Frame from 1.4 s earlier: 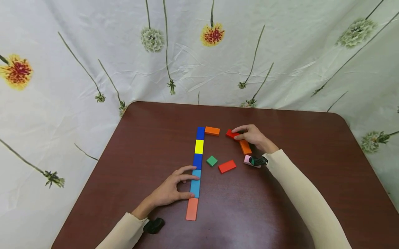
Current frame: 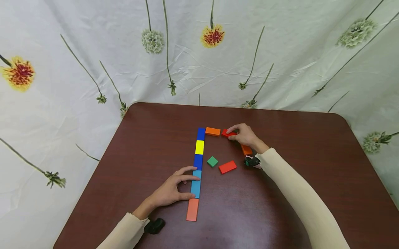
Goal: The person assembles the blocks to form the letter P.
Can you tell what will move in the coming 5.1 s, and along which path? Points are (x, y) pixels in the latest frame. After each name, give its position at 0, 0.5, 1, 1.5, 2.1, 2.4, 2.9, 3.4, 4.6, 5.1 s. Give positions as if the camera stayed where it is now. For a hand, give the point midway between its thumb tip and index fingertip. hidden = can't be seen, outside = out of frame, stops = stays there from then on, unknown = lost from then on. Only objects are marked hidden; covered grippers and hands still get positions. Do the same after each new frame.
right hand: (220, 136) (219, 136) (219, 136) (218, 135) (219, 136) (220, 135) (228, 137) (235, 143) (238, 150) (237, 150)

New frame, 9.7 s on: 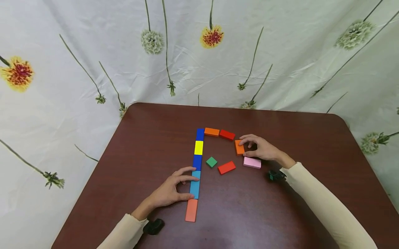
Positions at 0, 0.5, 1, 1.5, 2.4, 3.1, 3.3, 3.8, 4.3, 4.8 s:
pink rectangular block: (252, 163) (252, 163) (252, 163) (252, 162) (250, 162) (243, 162) (242, 162) (239, 162) (237, 158) (234, 157)
right hand: (233, 150) (232, 149) (238, 151) (242, 163) (242, 165) (235, 164) (233, 164) (229, 164) (226, 160) (223, 159)

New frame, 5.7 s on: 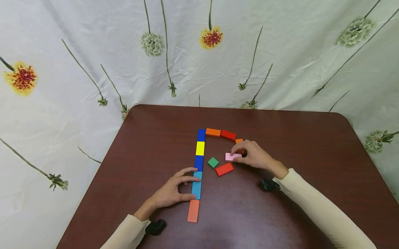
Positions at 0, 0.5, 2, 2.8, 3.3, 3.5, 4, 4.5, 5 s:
right hand: (224, 158) (227, 160) (217, 162) (213, 171) (207, 163) (204, 164) (204, 161) (201, 159) (200, 158)

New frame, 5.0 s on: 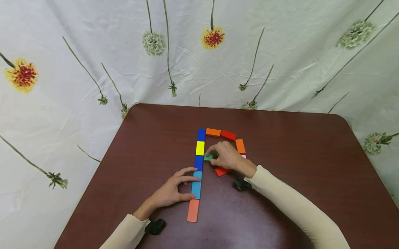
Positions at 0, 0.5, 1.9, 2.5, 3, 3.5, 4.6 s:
red rectangular block: (223, 171) (223, 171) (223, 171) (223, 171) (224, 169) (224, 169) (221, 157)
right hand: (200, 158) (200, 158) (211, 156) (215, 166) (216, 173) (216, 174) (212, 159)

